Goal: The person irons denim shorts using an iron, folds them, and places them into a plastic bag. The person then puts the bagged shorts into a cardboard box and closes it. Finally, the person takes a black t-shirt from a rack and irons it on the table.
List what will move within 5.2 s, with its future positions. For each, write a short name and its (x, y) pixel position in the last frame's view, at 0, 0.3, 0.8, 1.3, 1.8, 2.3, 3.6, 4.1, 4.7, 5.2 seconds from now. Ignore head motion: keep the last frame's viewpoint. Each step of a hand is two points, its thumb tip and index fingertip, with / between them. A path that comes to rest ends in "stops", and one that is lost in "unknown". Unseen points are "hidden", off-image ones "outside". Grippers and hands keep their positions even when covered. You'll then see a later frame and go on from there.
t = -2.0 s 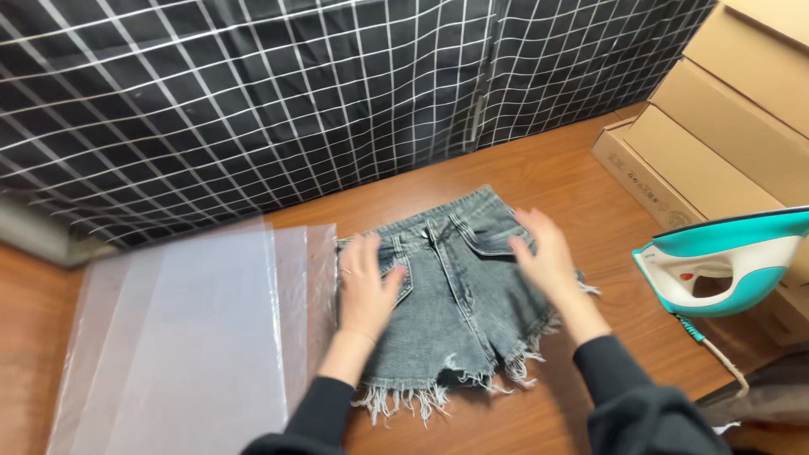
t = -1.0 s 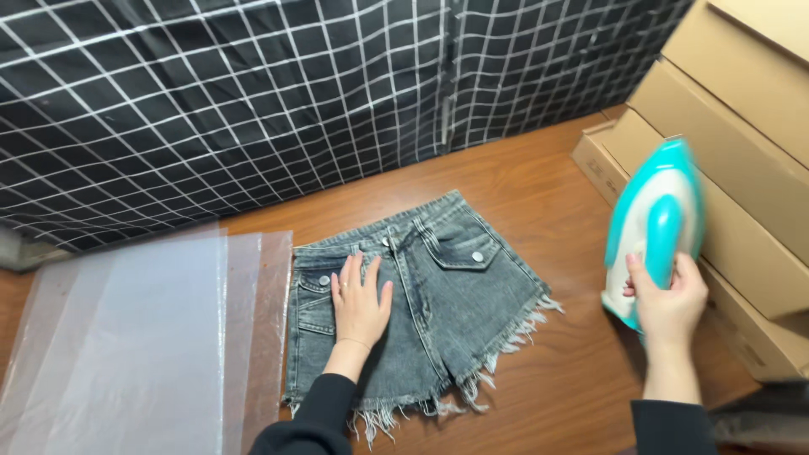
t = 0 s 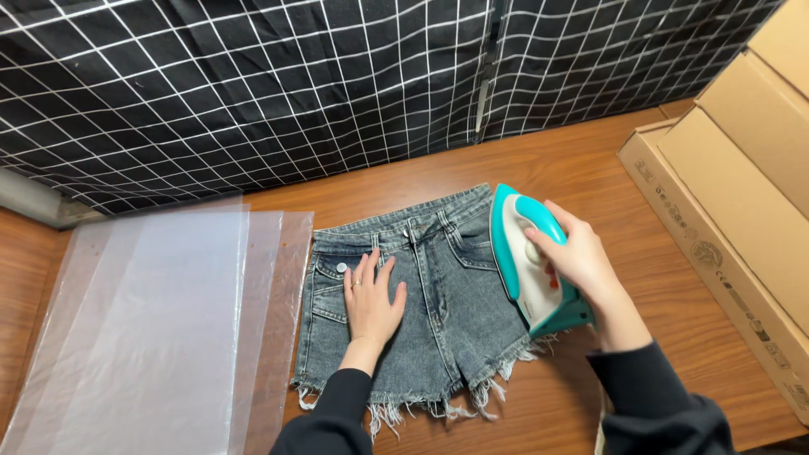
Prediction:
teal and white iron: (533, 259) (498, 259) (471, 266) (439, 283) (481, 342) (575, 333) (418, 315) (400, 291) (359, 304) (356, 303)
left hand: (399, 287)/(388, 262) (505, 252)/(499, 249) (515, 242)/(512, 262) (417, 319)/(402, 290) (409, 311)/(398, 282) (407, 311)/(398, 281) (483, 314)/(476, 330) (429, 279)/(427, 289) (375, 289)/(375, 309) (338, 325)/(333, 297)
right hand: (522, 234)/(538, 205) (507, 235)/(518, 221) (546, 244)/(525, 250) (434, 265)/(426, 252) (485, 333)/(474, 301) (587, 324)/(578, 295) (517, 277)/(520, 262) (481, 304)/(491, 267) (498, 302)/(510, 267) (355, 300)/(361, 278)

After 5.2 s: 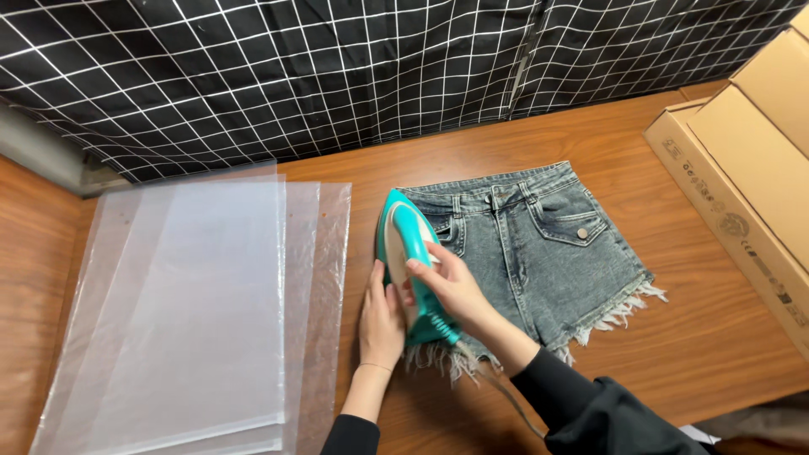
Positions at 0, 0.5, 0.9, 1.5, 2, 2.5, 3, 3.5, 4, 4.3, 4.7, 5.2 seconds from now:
frayed denim shorts: (512, 262) (512, 262) (512, 262) (512, 262) (512, 262) (512, 262) (512, 262) (512, 262) (512, 262) (502, 272) (495, 289) (531, 337)
teal and white iron: (412, 265) (463, 275) (468, 279) (450, 359) (380, 363) (394, 383) (476, 386) (695, 324) outside outside (796, 351) (796, 351)
left hand: (384, 291)/(376, 265) (414, 307)/(400, 286) (513, 245)/(510, 255) (473, 343)/(478, 360) (382, 339)/(368, 324) (389, 322)/(384, 294) (405, 336)/(398, 307) (398, 278)/(377, 261) (393, 273)/(372, 253) (391, 281)/(372, 262) (398, 310)/(384, 304) (454, 404)/(457, 397)
right hand: (405, 265)/(406, 245) (501, 259)/(494, 244) (542, 322)/(541, 297) (542, 326)/(541, 299) (482, 317)/(495, 294) (407, 362)/(407, 344) (474, 351)/(481, 349) (675, 368)/(688, 329) (748, 354)/(778, 354) (711, 355)/(737, 346) (678, 366)/(732, 383) (463, 347)/(454, 321)

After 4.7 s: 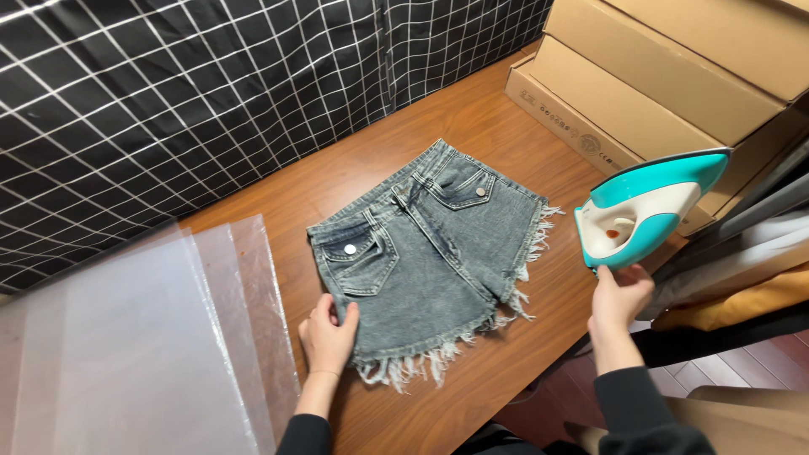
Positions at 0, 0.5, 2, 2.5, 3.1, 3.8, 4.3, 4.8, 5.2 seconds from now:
frayed denim shorts: (427, 255) (451, 282) (409, 296) (433, 287) stops
teal and white iron: (647, 209) (647, 209) (647, 209) (647, 209) (457, 280) (505, 239) (499, 239) (470, 273) (477, 304)
left hand: (353, 310)/(338, 310) (420, 363)/(421, 356) (349, 304)/(313, 277) (425, 299)/(408, 272) (413, 303)/(407, 286) (418, 289)/(411, 266) (537, 225)/(537, 232) (454, 294)/(451, 291) (431, 323)/(414, 290)
right hand: (591, 263)/(630, 260) (414, 313)/(400, 295) (531, 267)/(525, 271) (614, 258)/(645, 252) (461, 258)/(450, 242) (523, 211)/(505, 210) (537, 243)/(520, 253) (480, 243)/(474, 233) (465, 284)/(453, 265)

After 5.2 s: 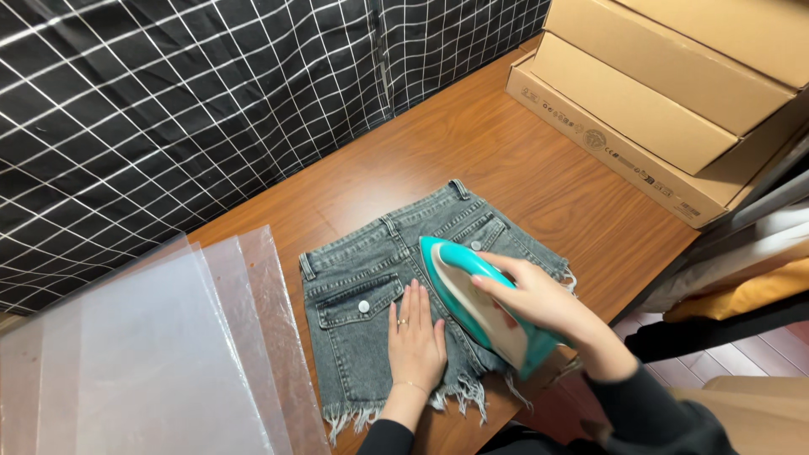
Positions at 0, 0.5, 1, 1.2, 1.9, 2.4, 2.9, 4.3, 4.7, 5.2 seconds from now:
teal and white iron: (484, 301) (540, 327) (571, 286) (534, 280) (511, 289) (415, 272) (352, 282) (386, 284) (402, 308) (371, 349)
left hand: (437, 323)/(419, 290) (433, 320)/(416, 287) (426, 309)/(412, 277) (420, 283)/(411, 262) (554, 300)/(539, 302) (424, 250)/(435, 266) (366, 256)/(369, 271) (371, 274)/(363, 268) (418, 280)/(425, 294) (378, 349)/(379, 369)
right hand: (470, 282)/(458, 263) (546, 326)/(535, 290) (561, 269)/(568, 239) (534, 260)/(540, 235) (534, 266)/(531, 260) (456, 253)/(471, 223) (426, 282)/(430, 255) (428, 275)/(419, 260) (462, 301)/(452, 282) (462, 304)/(450, 286)

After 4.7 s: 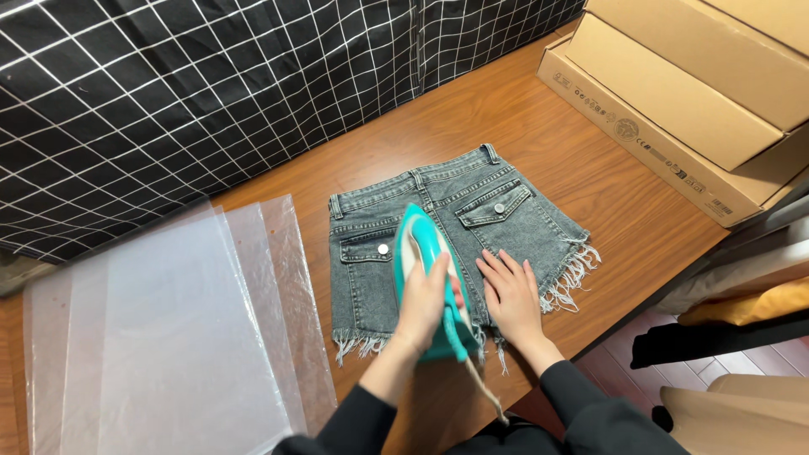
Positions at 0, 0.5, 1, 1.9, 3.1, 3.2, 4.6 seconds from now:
frayed denim shorts: (451, 246) (451, 246) (451, 246) (451, 246) (451, 246) (451, 246) (521, 271)
teal and white iron: (427, 281) (396, 316) (348, 336) (471, 281) (665, 177) (668, 188) (667, 179)
left hand: (443, 257)/(448, 271) (400, 320)/(400, 340) (311, 325)/(315, 324) (361, 305)/(360, 296) (351, 261)/(335, 246) (351, 260)/(336, 246) (368, 283)/(380, 268)
right hand: (482, 283)/(473, 264) (482, 286)/(471, 267) (381, 314)/(379, 285) (489, 274)/(484, 276) (627, 230)/(646, 216) (623, 237)/(639, 225) (590, 199)/(574, 190)

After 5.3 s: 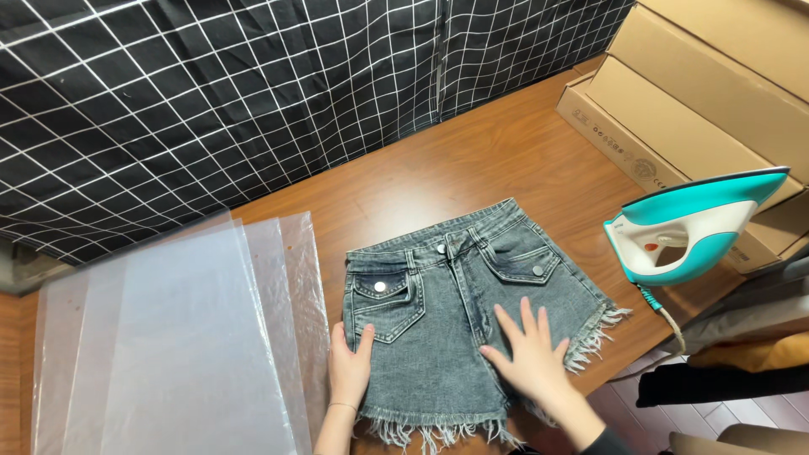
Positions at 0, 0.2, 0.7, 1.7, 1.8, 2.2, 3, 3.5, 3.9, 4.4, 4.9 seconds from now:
frayed denim shorts: (465, 322) (462, 313) (480, 292) (453, 317) (453, 369) (445, 390) (436, 336) (425, 300) (427, 303) (422, 297) (423, 279)
left hand: (365, 329)/(356, 332) (374, 339)/(361, 344) (369, 369)/(373, 351) (377, 397)/(357, 402) (374, 389)/(356, 397) (355, 359)/(346, 374) (456, 410)/(452, 353) (422, 376)/(436, 351) (470, 414)/(449, 394) (449, 384)/(442, 364) (424, 371)/(431, 356)
right hand: (478, 350)/(494, 309) (490, 337)/(487, 299) (486, 377)/(487, 341) (545, 413)/(520, 400) (540, 407)/(529, 373) (480, 354)/(484, 339) (490, 316)/(493, 279) (478, 437)/(460, 370) (499, 384)/(499, 377) (456, 403)/(446, 369) (453, 357)/(440, 349)

